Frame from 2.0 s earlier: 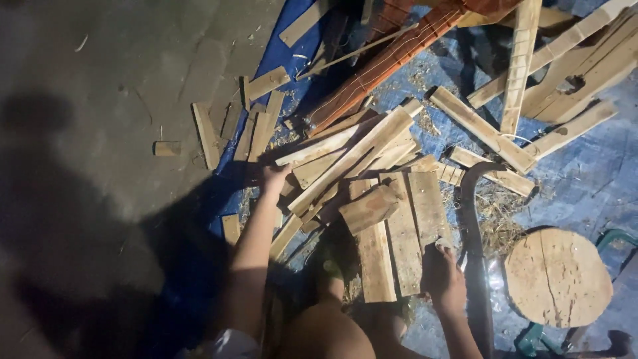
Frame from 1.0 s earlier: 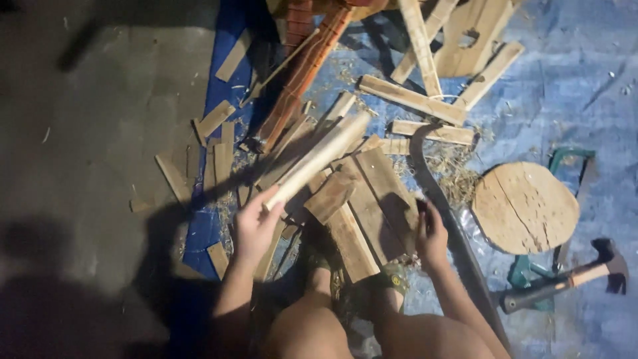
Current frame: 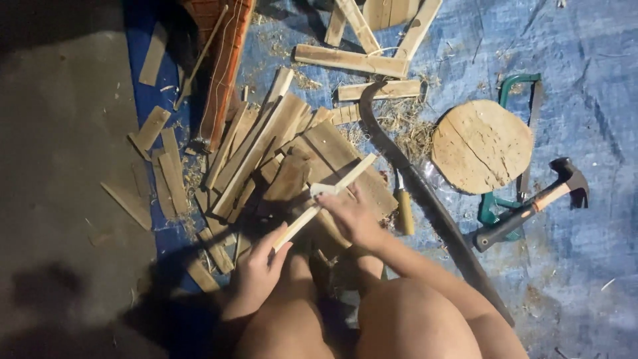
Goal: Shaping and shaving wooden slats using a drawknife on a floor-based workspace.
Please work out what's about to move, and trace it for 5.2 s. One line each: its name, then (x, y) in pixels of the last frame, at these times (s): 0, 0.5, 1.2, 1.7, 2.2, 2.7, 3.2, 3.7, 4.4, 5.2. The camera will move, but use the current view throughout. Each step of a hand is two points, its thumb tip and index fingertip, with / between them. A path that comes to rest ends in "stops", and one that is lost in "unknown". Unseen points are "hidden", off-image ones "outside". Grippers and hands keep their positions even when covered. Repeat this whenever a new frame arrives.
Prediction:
long pale wooden slat: (325, 201) (330, 209) (332, 204) (328, 206) (318, 209) (311, 211) (318, 210) (321, 209) (319, 208) (332, 201)
small white sandpaper piece: (321, 190) (362, 168) (333, 189) (330, 194) (379, 166) (367, 156) (369, 151) (370, 149) (372, 146) (332, 178)
left hand: (287, 248)/(282, 228) (294, 252)/(292, 229) (287, 254)/(296, 231) (293, 253)/(300, 239) (289, 262)/(261, 210) (280, 254)/(280, 233) (286, 253)/(288, 231) (285, 254)/(287, 233) (287, 252)/(288, 228) (288, 250)/(294, 225)
right hand: (329, 211)/(321, 197) (370, 187)/(357, 171) (344, 209)/(330, 192) (344, 217)/(332, 202) (378, 186)/(376, 173) (368, 174)/(364, 160) (375, 167)/(370, 153) (377, 172)/(380, 161) (374, 164)/(371, 148) (348, 197)/(336, 182)

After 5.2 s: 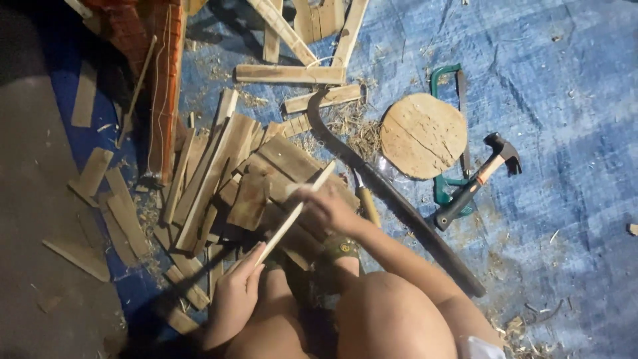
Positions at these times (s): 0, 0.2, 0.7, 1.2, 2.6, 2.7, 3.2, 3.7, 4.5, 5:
long pale wooden slat: (295, 214) (293, 214) (302, 211) (286, 217) (220, 172) (216, 186) stops
small white sandpaper piece: (295, 190) (318, 167) (304, 186) hidden (333, 197) stops
long-handled hooked blade: (379, 185) (379, 185) (379, 185) (379, 185) (382, 184) (387, 186) (397, 184) (385, 189) (384, 178) (356, 195)
short brown wood block: (249, 201) (249, 201) (249, 201) (249, 201) (249, 201) (249, 201) (285, 181) (301, 163) (299, 163) (304, 162)
left hand: (259, 271)/(262, 245) (259, 268)/(261, 242) (267, 269)/(270, 242) (254, 267)/(254, 243) (223, 214)/(213, 213) (250, 206)/(225, 198) (276, 208)/(261, 203) (289, 183)/(284, 181) (299, 178)/(288, 175) (301, 176)/(293, 173)
right hand: (313, 207)/(300, 193) (323, 186)/(314, 171) (312, 191)/(302, 184) (362, 175)/(363, 166) (391, 180)/(395, 173) (396, 184)/(409, 171) (390, 196)/(403, 187) (390, 199)/(383, 203) (390, 182)/(384, 188) (360, 196)/(362, 214)

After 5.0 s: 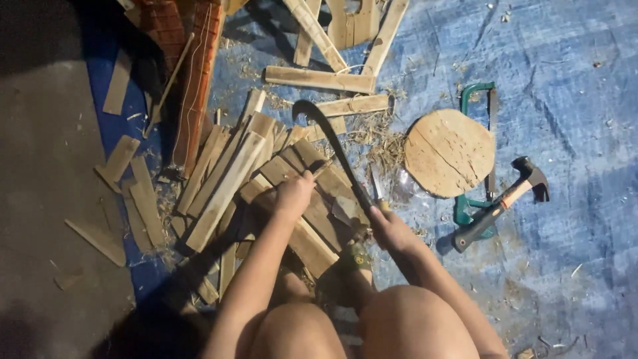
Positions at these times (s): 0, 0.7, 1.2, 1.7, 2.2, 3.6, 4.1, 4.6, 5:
long-handled hooked blade: (369, 207) (367, 207) (363, 201) (356, 202) (372, 188) (360, 205) (381, 188) (366, 195) (357, 212)
short brown wood block: (319, 172) (319, 171) (314, 171) (311, 172) (311, 171) (312, 172) (314, 173) (309, 171) (308, 179)
right hand: (370, 209)/(370, 226) (365, 207)/(368, 213) (365, 208)/(368, 214) (353, 207)/(360, 226) (369, 200)/(372, 207) (355, 210)/(367, 219) (379, 201)/(380, 206) (367, 206)/(373, 208) (359, 218)/(366, 224)

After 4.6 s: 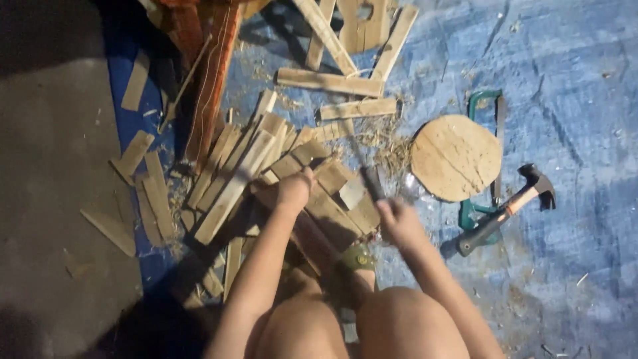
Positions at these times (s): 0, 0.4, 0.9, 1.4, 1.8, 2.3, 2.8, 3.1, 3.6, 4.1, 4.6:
long-handled hooked blade: (376, 191) (367, 210) (398, 174) (380, 188) (370, 205) (368, 191) (371, 192) (366, 197) (366, 198) (380, 187) (396, 186)
right hand: (377, 202)/(382, 205) (368, 215)/(375, 222) (396, 183)/(392, 203) (379, 197)/(380, 211) (365, 211)/(370, 222) (372, 200)/(377, 208) (371, 203)/(376, 206) (362, 205)/(369, 220) (367, 201)/(372, 211) (384, 200)/(385, 211) (397, 201)/(396, 209)

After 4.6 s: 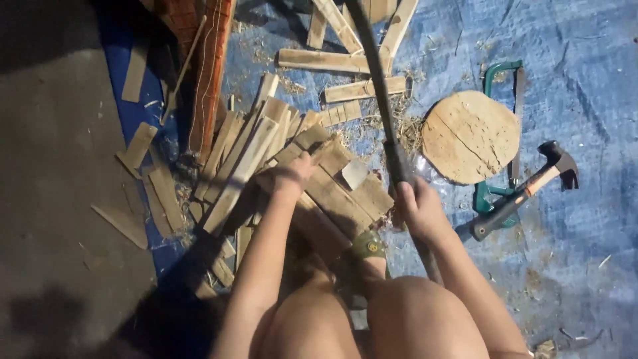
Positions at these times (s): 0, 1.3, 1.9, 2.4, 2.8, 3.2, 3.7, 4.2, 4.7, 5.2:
long-handled hooked blade: (399, 171) (392, 172) (381, 172) (363, 184) (370, 184) (368, 182) (360, 192) (360, 188) (365, 185) (359, 195)
right hand: (400, 186)/(399, 195) (390, 185)/(390, 195) (380, 184)/(382, 194) (366, 192)/(369, 211) (371, 196)/(374, 208) (371, 192)/(376, 205) (363, 204)/(372, 219) (365, 197)/(372, 206) (367, 194)/(366, 210) (360, 203)/(367, 214)

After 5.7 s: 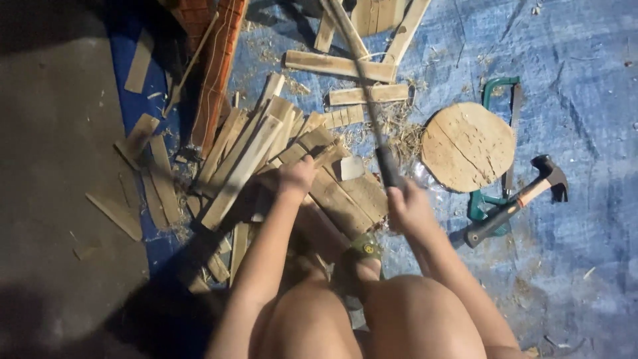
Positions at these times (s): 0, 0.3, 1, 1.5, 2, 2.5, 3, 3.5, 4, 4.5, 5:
long-handled hooked blade: (390, 174) (366, 191) (362, 190) (399, 168) (364, 191) (365, 194) (372, 181) (387, 173) (373, 180) (365, 189) (363, 191)
right hand: (382, 189)/(387, 194) (369, 198)/(371, 215) (360, 198)/(365, 210) (392, 185)/(393, 187) (366, 199)/(369, 218) (364, 203)/(369, 218) (368, 192)/(377, 201) (385, 189)/(385, 194) (375, 190)/(377, 203) (368, 200)/(371, 217) (368, 200)/(372, 215)

